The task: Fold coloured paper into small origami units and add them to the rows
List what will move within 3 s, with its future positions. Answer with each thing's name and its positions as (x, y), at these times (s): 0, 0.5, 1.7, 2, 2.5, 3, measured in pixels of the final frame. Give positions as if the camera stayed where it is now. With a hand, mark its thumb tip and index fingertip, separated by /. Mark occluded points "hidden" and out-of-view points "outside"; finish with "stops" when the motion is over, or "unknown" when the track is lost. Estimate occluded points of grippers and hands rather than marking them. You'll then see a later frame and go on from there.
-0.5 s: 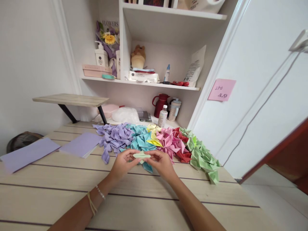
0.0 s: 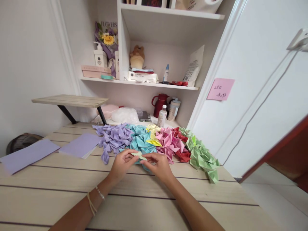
light green origami piece: (140, 156) (140, 157) (142, 159) (142, 162) (141, 162) (142, 158)
left hand: (138, 158)/(138, 153) (139, 159)/(142, 154) (141, 161)/(140, 155) (140, 160)/(142, 160) (140, 158)/(140, 159) (139, 158)/(140, 153)
right hand: (143, 162)/(142, 157) (145, 160)/(142, 154) (145, 158)/(146, 153) (144, 160)/(143, 158) (146, 162)/(144, 162) (149, 161)/(146, 161)

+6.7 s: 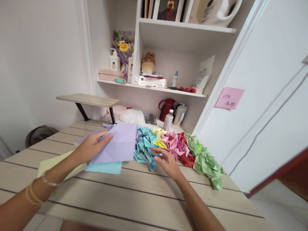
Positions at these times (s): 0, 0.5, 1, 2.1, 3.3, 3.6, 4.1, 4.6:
purple paper sheet: (117, 143) (149, 145) (149, 147) (149, 155) (148, 158) (146, 160) (150, 152) (149, 155)
left hand: (112, 138)/(114, 141) (144, 139)/(143, 134) (137, 146)/(138, 143) (147, 155)/(148, 152) (142, 150)/(148, 153) (147, 161)/(149, 147) (147, 158)/(147, 150) (147, 156)/(146, 153)
right hand: (155, 157)/(152, 149) (159, 152)/(155, 150) (162, 150)/(160, 149) (153, 163)/(148, 160) (157, 157)/(154, 155) (153, 166)/(152, 162) (154, 157)/(155, 154) (154, 155)/(153, 158)

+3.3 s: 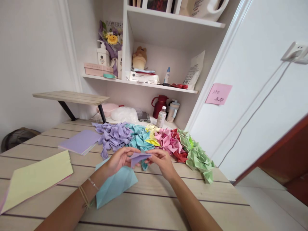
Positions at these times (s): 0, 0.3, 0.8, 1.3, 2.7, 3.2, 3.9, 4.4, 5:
purple paper sheet: (139, 158) (137, 160) (142, 152) (140, 155) (141, 159) (139, 156) (142, 155) (145, 160) (143, 156)
left hand: (133, 150)/(140, 152) (138, 161)/(141, 146) (139, 158)/(139, 149) (139, 156)/(137, 153) (142, 164)/(137, 151) (138, 158)/(139, 149) (137, 160)/(143, 151) (137, 160)/(144, 151) (139, 158)/(140, 151)
right hand: (149, 157)/(146, 154) (145, 166)/(145, 162) (146, 157)/(148, 153) (146, 155)/(146, 157) (141, 159)/(142, 148) (144, 160)/(142, 145) (143, 160)/(143, 144) (147, 158)/(147, 150) (149, 158)/(146, 153)

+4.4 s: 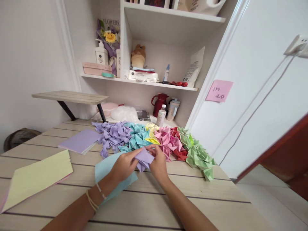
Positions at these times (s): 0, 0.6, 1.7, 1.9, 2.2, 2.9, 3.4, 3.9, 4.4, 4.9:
purple paper sheet: (144, 158) (141, 155) (138, 151) (137, 151) (138, 154) (139, 157) (140, 155) (142, 157) stops
left hand: (136, 159)/(143, 150) (137, 157)/(139, 149) (137, 152)/(139, 148) (137, 153)/(138, 147) (139, 156)/(138, 149) (139, 155)/(139, 154) (139, 155)/(139, 151) (139, 156)/(138, 153) (139, 154)/(137, 151) (140, 159)/(141, 154)
right hand: (146, 157)/(146, 148) (147, 157)/(145, 152) (145, 157)/(141, 149) (143, 157)/(140, 149) (144, 155)/(141, 152) (143, 154)/(143, 158) (144, 153)/(141, 157) (144, 156)/(142, 153) (147, 155)/(146, 152) (149, 158)/(145, 148)

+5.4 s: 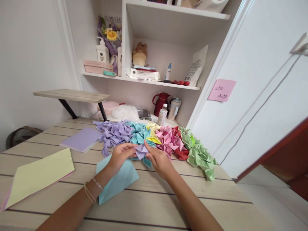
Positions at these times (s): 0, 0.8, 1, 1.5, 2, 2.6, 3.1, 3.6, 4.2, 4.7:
left hand: (137, 150)/(137, 146) (138, 150)/(138, 148) (140, 154)/(141, 147) (140, 153)/(142, 148) (141, 154)/(143, 150) (141, 155)/(140, 150) (140, 154)/(141, 157) (138, 151)/(139, 152) (141, 155)/(142, 155) (141, 156)/(142, 157)
right hand: (148, 154)/(144, 142) (149, 151)/(147, 149) (146, 155)/(145, 148) (145, 156)/(142, 150) (148, 152)/(146, 149) (145, 156)/(144, 149) (146, 156)/(144, 156) stops

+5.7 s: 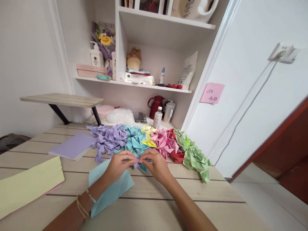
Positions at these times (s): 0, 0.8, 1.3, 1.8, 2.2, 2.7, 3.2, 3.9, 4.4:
purple paper sheet: (137, 164) (136, 160) (133, 153) (126, 125) hidden hidden hidden hidden hidden
light blue paper sheet: (111, 187) (111, 187) (111, 187) (111, 186) (115, 185) (133, 157) (135, 157) (138, 164) (138, 156)
left hand: (136, 162)/(138, 163) (137, 162)/(138, 159) (133, 154)/(132, 153) (125, 162)/(118, 156) (127, 164)/(123, 161) (127, 149)/(128, 146) (123, 149)/(125, 151) (130, 161)/(132, 159) (134, 157)/(134, 154)
right hand: (141, 162)/(139, 162) (140, 161)/(137, 160) (137, 161)/(137, 156) (128, 144)/(131, 128) (139, 156)/(138, 150) (145, 154)/(143, 156) (152, 155)/(149, 152) (143, 161)/(144, 151) (146, 155)/(147, 152)

